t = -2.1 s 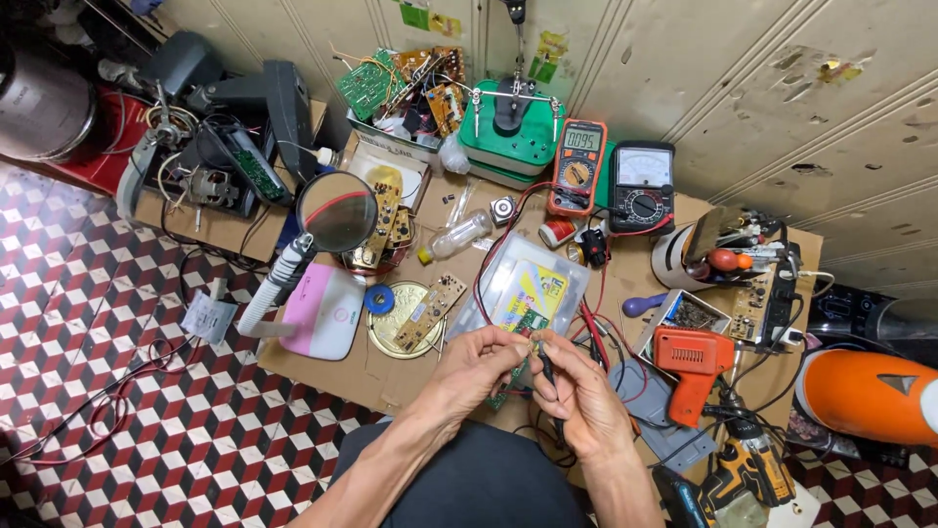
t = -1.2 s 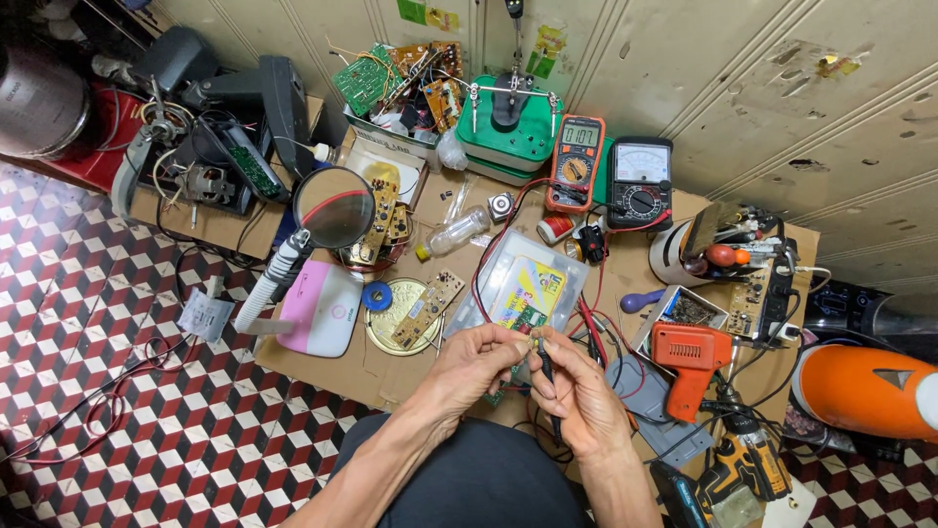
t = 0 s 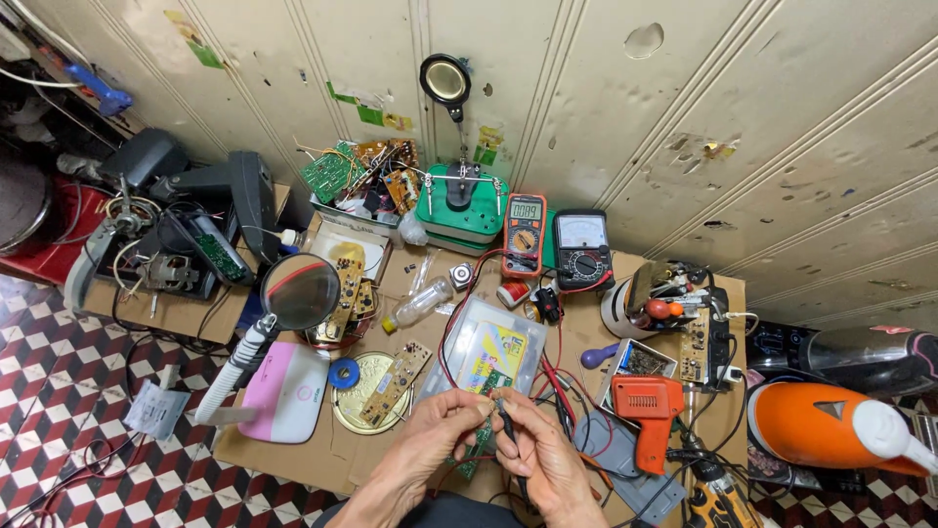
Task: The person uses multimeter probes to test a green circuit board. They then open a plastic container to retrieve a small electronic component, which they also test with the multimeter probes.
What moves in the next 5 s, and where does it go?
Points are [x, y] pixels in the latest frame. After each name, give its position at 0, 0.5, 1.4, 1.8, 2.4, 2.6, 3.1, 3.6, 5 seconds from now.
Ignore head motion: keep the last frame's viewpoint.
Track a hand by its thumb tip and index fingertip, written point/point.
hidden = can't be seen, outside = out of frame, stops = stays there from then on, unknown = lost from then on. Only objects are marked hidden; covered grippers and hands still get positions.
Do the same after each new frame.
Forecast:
red multimeter probe: hidden hidden hidden [463, 426] [460, 429] [458, 425] [458, 422] [450, 419] [249, 377]
black multimeter probe: [507, 424] [509, 424] [507, 420] [538, 428] [538, 408] [534, 403] [532, 403] [527, 409] hidden
left hand: [485, 409]/[489, 409] [486, 408]/[491, 410] [483, 405]/[490, 409] [487, 413]/[484, 411] [487, 421]/[481, 411] [484, 410]/[485, 411] [484, 411]/[487, 410] [478, 405]/[480, 399] [281, 314]/[297, 313]
right hand: [515, 406]/[497, 393] [514, 403]/[497, 394] [513, 403]/[496, 392] [544, 395]/[515, 385] [510, 408]/[509, 408] [510, 403]/[504, 403] [512, 397]/[505, 407] [503, 401]/[493, 402] [322, 309]/[323, 321]

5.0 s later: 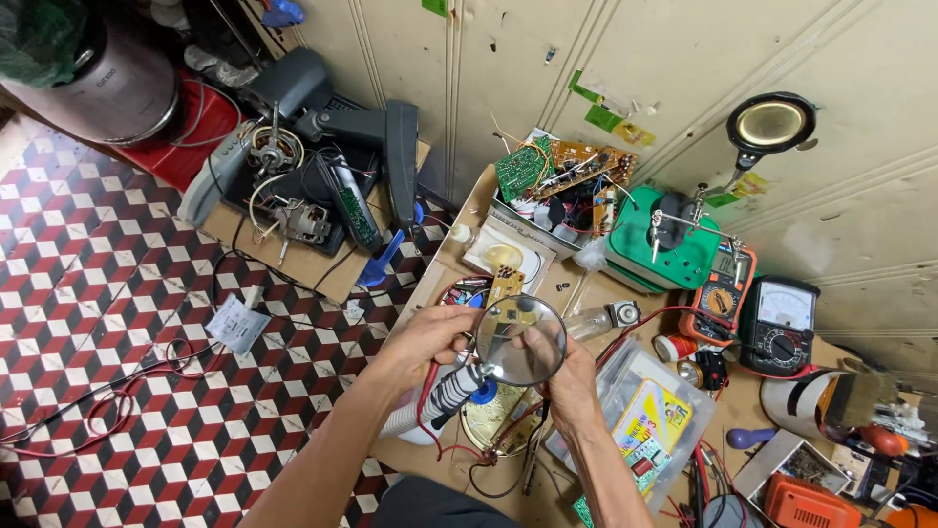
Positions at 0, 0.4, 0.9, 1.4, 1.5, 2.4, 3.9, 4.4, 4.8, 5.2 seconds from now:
green circuit board with red display: [639, 469] [639, 469] [639, 469] [639, 469] [639, 469] [639, 469] [639, 469] [639, 469] [669, 503] outside
black multimeter probe: hidden hidden hidden hidden hidden hidden [563, 352] [700, 450] [794, 524] outside
left hand: [476, 319]/[487, 319] [506, 321]/[511, 326] [509, 325]/[513, 330] [509, 325]/[513, 330] [508, 325]/[511, 330] [509, 327]/[512, 331] [469, 311]/[476, 309] [517, 439]/[537, 427] [667, 494]/[659, 493] outside
right hand: [532, 332]/[522, 343] [533, 334]/[526, 342] [532, 338]/[528, 339] [531, 339]/[528, 339] [530, 339]/[528, 340] [530, 339]/[526, 342] [543, 336]/[535, 342] [675, 428]/[663, 429] [748, 505]/[735, 505] outside

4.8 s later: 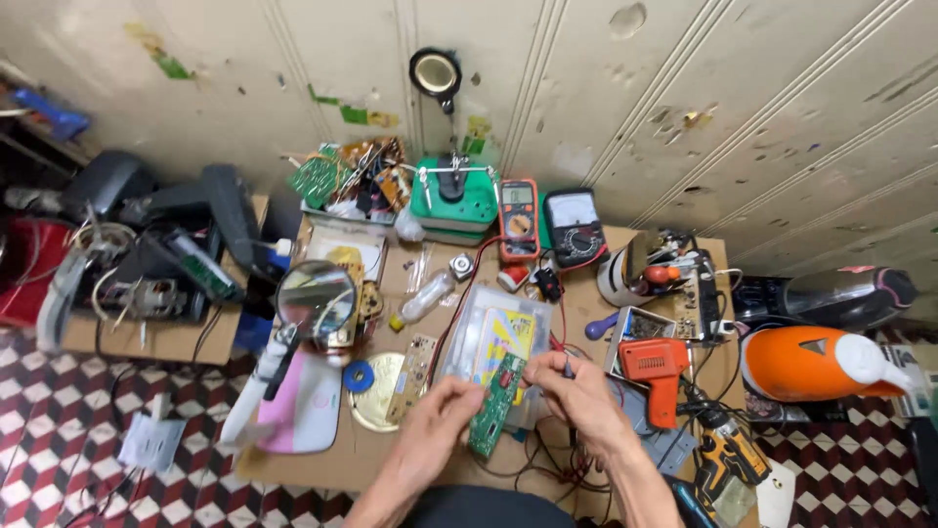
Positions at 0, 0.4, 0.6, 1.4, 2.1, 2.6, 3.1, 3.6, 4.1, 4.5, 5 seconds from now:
green circuit board with red display: [497, 403] [518, 427] [520, 427] [493, 395] stops
red multimeter probe: hidden hidden hidden [490, 472] [493, 481] [496, 479] [495, 478] [499, 482] [502, 474] [438, 447] [388, 519]
black multimeter probe: [567, 368] [582, 395] [584, 399] [575, 484] [547, 457] [541, 445] [538, 454] [545, 449] [540, 438] [583, 405] [556, 445]
left hand: [477, 394]/[483, 398] [523, 426]/[526, 418] [527, 432]/[529, 428] [511, 425]/[518, 423] [504, 432]/[515, 426] [506, 433]/[516, 428] [501, 434]/[514, 428] [505, 433]/[514, 428] [509, 423]/[517, 416] [434, 401]/[445, 396] [364, 474]/[372, 484]
right hand: [532, 371]/[527, 376] [545, 410]/[544, 417] [547, 412]/[548, 422] [552, 434]/[540, 458] [543, 432]/[511, 416] [546, 426]/[521, 412] [538, 433]/[506, 413] [547, 428]/[522, 414] [544, 418]/[517, 404] [581, 383]/[564, 370] [543, 416]/[528, 415]

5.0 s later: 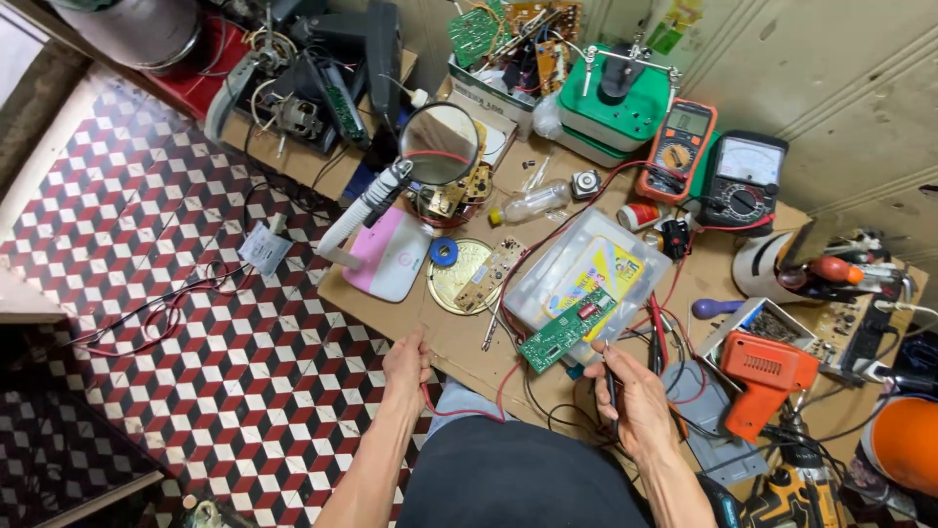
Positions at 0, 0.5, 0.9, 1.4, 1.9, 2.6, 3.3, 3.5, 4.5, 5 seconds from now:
red multimeter probe: [424, 374] [405, 338] [454, 341] [472, 346] [475, 339] [513, 374] [550, 353] [543, 351] [532, 354] [546, 388]
black multimeter probe: [611, 384] [578, 406] [594, 374] [600, 356] [614, 334] [528, 381] [550, 369] [540, 366] [527, 368] [539, 402]
blue solder spool: [444, 252] [444, 252] [444, 252] [444, 252] [444, 252] [444, 252] [437, 247] [440, 250] [408, 293] [410, 298]
left hand: [418, 329]/[421, 340] [417, 327]/[415, 334] [463, 334]/[465, 336] [483, 340]/[481, 338] [485, 332]/[482, 332] [505, 351]/[510, 360] [431, 271]/[414, 241] [445, 264]/[427, 235] [421, 306]/[400, 274] [445, 279]/[445, 277]
right hand: [611, 351]/[594, 345] [571, 374]/[557, 372] [576, 366]/[573, 383] [583, 355]/[580, 360] [595, 335]/[596, 345] [514, 385]/[523, 358] [530, 364]/[541, 366] [525, 358]/[535, 361] [514, 360]/[514, 366] [526, 392]/[525, 397]

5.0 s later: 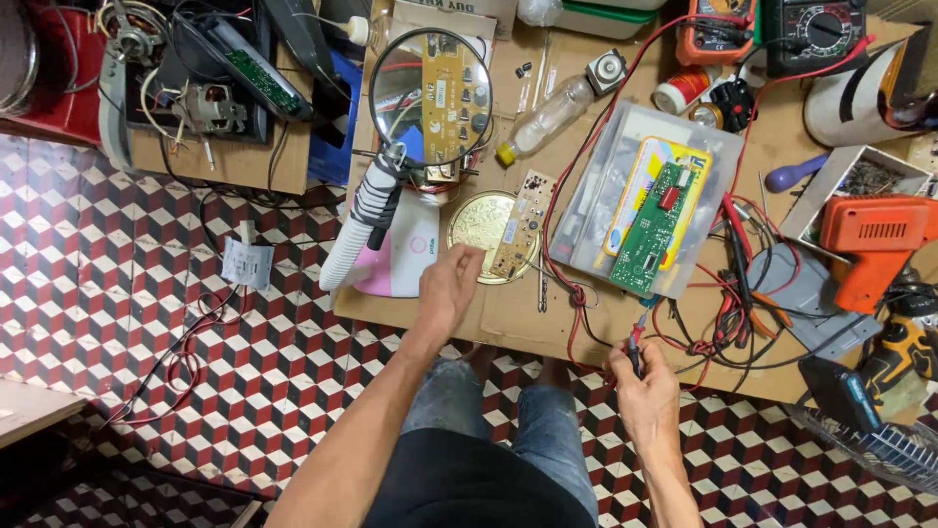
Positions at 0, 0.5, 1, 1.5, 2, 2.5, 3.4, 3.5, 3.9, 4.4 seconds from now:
red multimeter probe: [638, 339] [623, 328] [627, 328] [626, 329] [695, 348] [708, 326] [740, 328] [752, 317] [822, 268] [656, 297]
black multimeter probe: [635, 356] [620, 349] [624, 349] [624, 346] [688, 360] [734, 313] [755, 305] [773, 295] [843, 271] [671, 308]
tan circuit board with green underside: [520, 224] [520, 212] [482, 207] [478, 204] [484, 209] [484, 209] [484, 209] [484, 209] [469, 214] [484, 219]
left hand: [478, 255]/[476, 250] [518, 269]/[495, 229] [459, 245]/[461, 234] [447, 240]/[450, 226] [553, 261]/[553, 249] [571, 256]/[579, 254] [559, 284]/[537, 267] [578, 288]/[559, 265] [483, 262]/[453, 242] [500, 281]/[479, 260]
right hand: [617, 351]/[615, 354] [605, 345]/[601, 348] [607, 346]/[604, 347] [609, 341]/[610, 347] [667, 352]/[667, 342] [707, 309]/[703, 300] [730, 310]/[711, 301] [742, 296]/[725, 281] [805, 264]/[789, 244] [641, 308]/[630, 300]

